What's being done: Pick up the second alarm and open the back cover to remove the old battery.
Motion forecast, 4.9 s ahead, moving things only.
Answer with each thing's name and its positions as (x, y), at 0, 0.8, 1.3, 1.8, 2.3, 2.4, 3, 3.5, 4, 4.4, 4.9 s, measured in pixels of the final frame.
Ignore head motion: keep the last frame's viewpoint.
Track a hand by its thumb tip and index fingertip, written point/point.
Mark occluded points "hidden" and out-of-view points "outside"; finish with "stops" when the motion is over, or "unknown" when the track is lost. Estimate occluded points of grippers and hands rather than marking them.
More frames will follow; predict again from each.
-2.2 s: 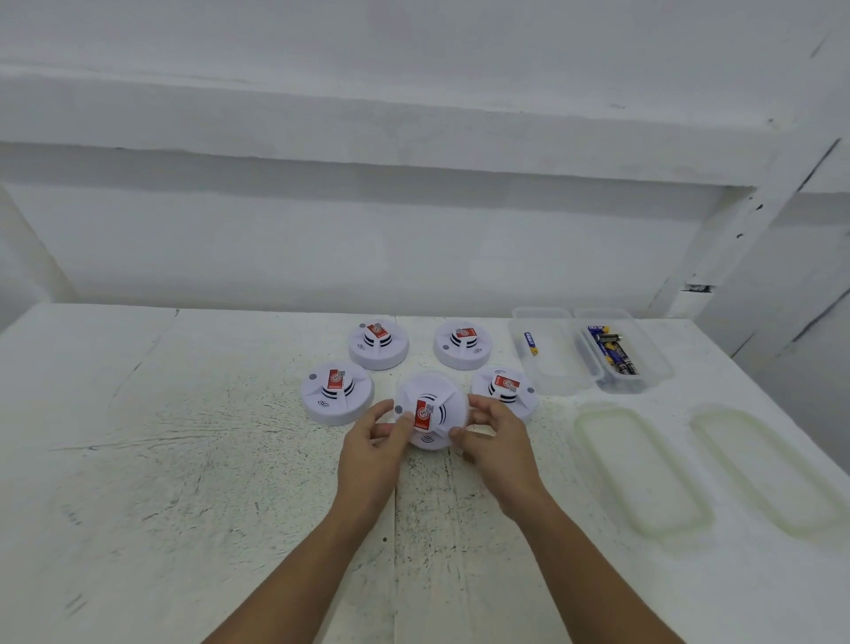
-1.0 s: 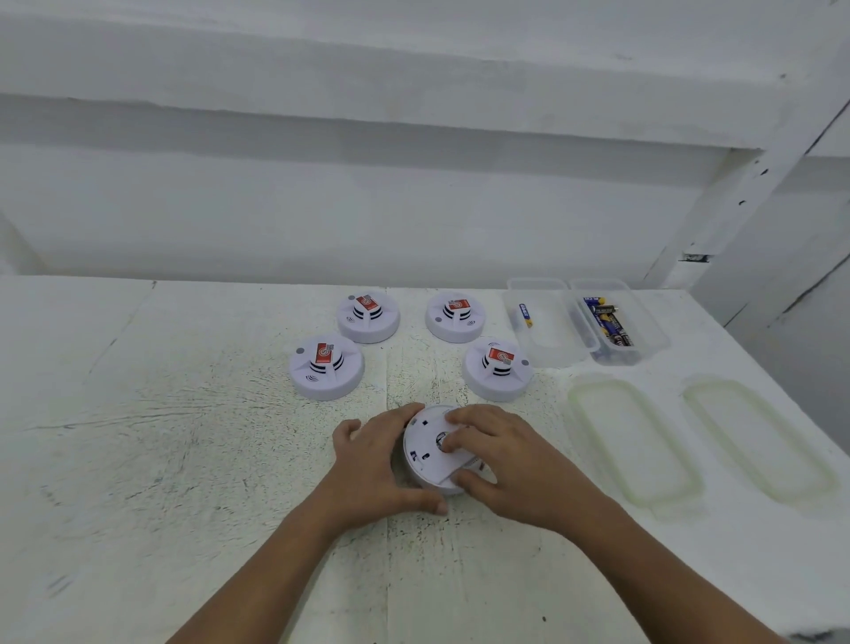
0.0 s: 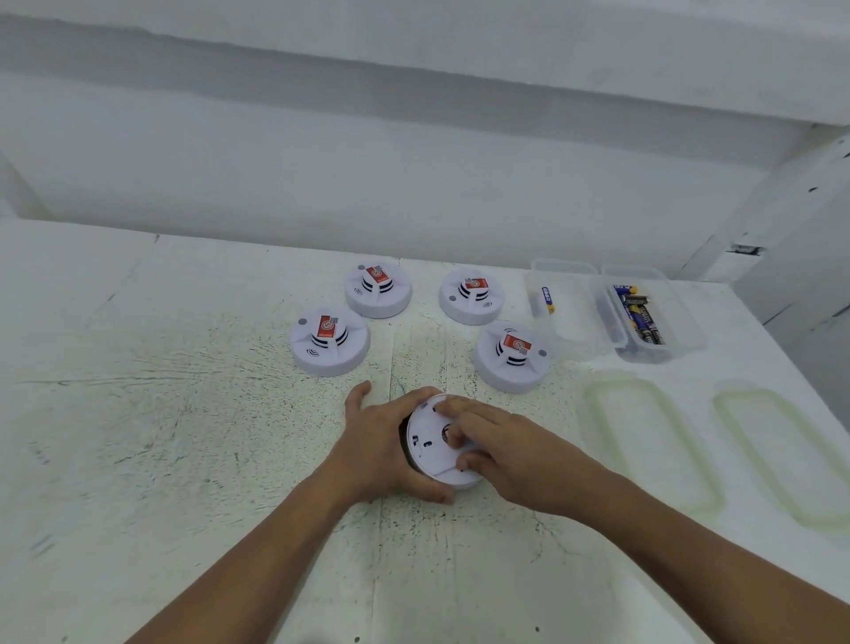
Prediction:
white round smoke alarm: (444, 441) (471, 438) (467, 442) (463, 436) (468, 439) (467, 437) (464, 437) (462, 439) (461, 436) (464, 434) (471, 429)
white plastic back cover plate: (448, 436) (482, 436) (478, 431) (476, 427) (516, 420) (541, 415) (554, 437) (579, 455) stops
black AA battery: hidden hidden hidden hidden (461, 436) (459, 434) (456, 439) (455, 438) (454, 433) (460, 434) (511, 349)
left hand: (461, 504)/(450, 389) (487, 495)/(478, 391) (486, 490)/(480, 393) (480, 493)/(472, 387) (485, 500)/(479, 402) (482, 502)/(473, 400) (485, 501)/(456, 388) (487, 514)/(451, 381) (475, 493)/(456, 389) (481, 489)/(460, 384) (476, 486)/(453, 378)
right hand: (455, 447)/(446, 435) (479, 455)/(450, 394) (491, 461)/(442, 393) (481, 443)/(438, 394) (494, 433)/(493, 381) (513, 429)/(523, 364) (551, 489)/(562, 455) (466, 417)/(463, 396) (454, 402)/(449, 402) (453, 398)/(460, 403) (505, 335)/(514, 324)

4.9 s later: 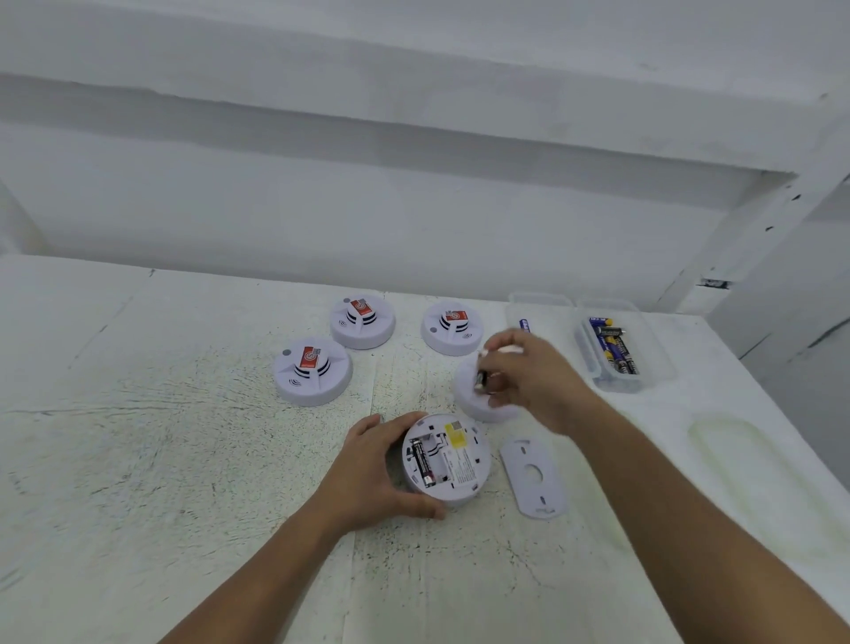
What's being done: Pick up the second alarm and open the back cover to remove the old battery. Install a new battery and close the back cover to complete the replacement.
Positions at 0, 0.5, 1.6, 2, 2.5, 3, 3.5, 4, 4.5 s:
black AA battery: (481, 377) (541, 333) (534, 332) stops
black AA battery: (422, 463) (425, 461) (423, 462) (424, 463) (422, 465) (422, 464) (428, 452) (505, 333) hidden
right hand: (478, 364)/(486, 354) (545, 331)/(550, 321) (522, 345)/(516, 345) (442, 472)/(430, 468) (435, 470)/(439, 475) (448, 477)/(449, 470) (444, 466)/(439, 467) (514, 346)/(512, 335) (557, 324)/(553, 322)

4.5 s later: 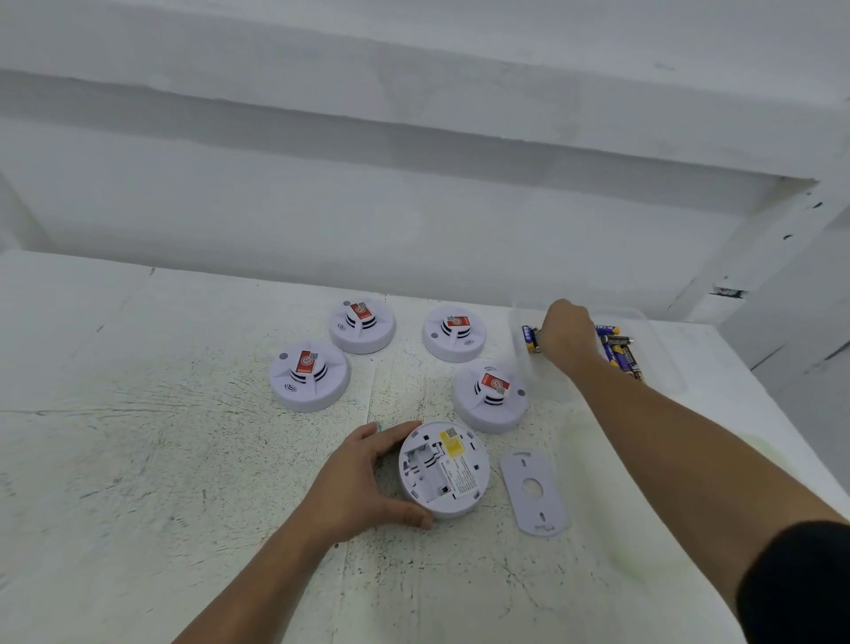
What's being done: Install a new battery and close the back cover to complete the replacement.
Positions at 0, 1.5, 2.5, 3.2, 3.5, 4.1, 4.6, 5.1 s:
left hand: (438, 534)/(423, 420) (441, 531)/(424, 419) (435, 529)/(424, 421) (426, 522)/(422, 426) (423, 523)/(422, 424) (423, 512)/(418, 422) (423, 511)/(415, 421) (427, 519)/(422, 423)
right hand: (562, 333)/(557, 332) (625, 345)/(626, 352) (435, 471)/(434, 464) (426, 493)/(418, 474) (433, 495)/(420, 483) (435, 492)/(422, 469) stops

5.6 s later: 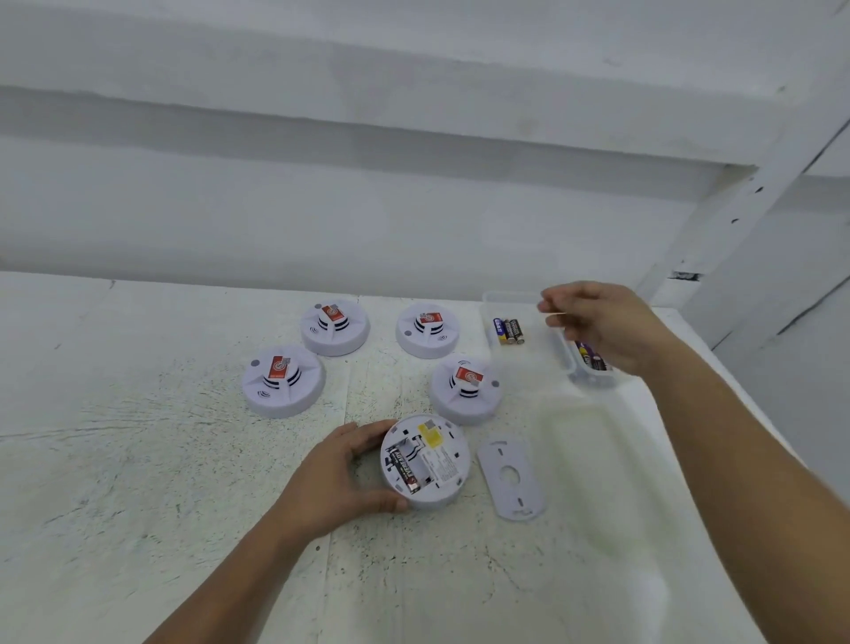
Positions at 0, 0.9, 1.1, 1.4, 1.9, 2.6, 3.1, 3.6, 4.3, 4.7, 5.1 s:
black and red AA battery: hidden hidden (597, 343) (583, 314) (473, 396) (423, 443) (417, 456) (421, 466) (420, 469) (421, 470) (419, 479)
right hand: (554, 302)/(544, 300) (594, 357)/(600, 347) (596, 339)/(597, 335) (578, 305)/(573, 297) (455, 382)/(471, 376) (401, 435)/(420, 426) (396, 462)/(414, 443) (408, 462)/(412, 443) (410, 474)/(417, 450) (412, 476)/(413, 449) (408, 454)/(417, 456)

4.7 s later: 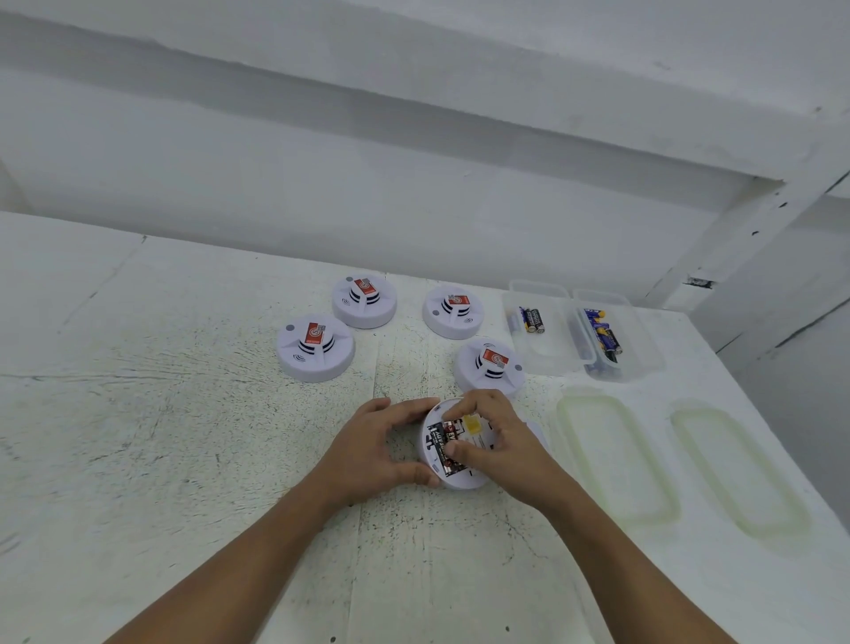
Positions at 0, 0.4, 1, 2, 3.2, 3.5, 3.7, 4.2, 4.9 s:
white plastic back cover plate: (539, 436) (539, 436) (539, 436) (523, 442) (497, 429) (468, 434) stops
black and red AA battery: (441, 453) (441, 452) (442, 454) (440, 449) (442, 449) (431, 438) hidden hidden hidden
right hand: (444, 445)/(447, 419) (442, 424)/(452, 426) (441, 428)/(454, 398) (510, 435)/(492, 412) (487, 452)/(485, 436) (473, 449)/(464, 437) (477, 451)/(469, 442) (482, 448)/(472, 447) (461, 455)/(439, 407)

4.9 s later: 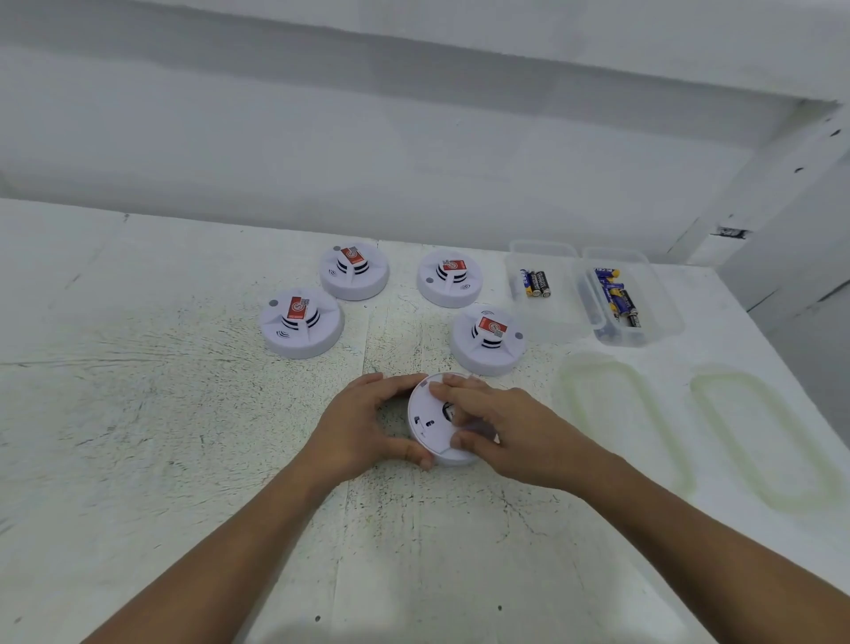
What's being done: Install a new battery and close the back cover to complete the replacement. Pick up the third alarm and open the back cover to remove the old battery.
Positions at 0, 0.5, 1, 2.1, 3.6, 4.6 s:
white round smoke alarm: (448, 420) (447, 419) (447, 410) (416, 380) stops
white plastic back cover plate: (449, 413) (449, 413) (448, 395) hidden hidden hidden
left hand: (433, 470)/(428, 377) (435, 472)/(430, 376) (432, 426)/(425, 365) (381, 392)/(393, 346) (379, 391)/(378, 340) (377, 394)/(380, 345)
right hand: (451, 432)/(428, 381) (448, 430)/(432, 380) (472, 449)/(455, 400) (448, 374)/(431, 361) (444, 380)/(446, 345) (442, 382)/(445, 349)

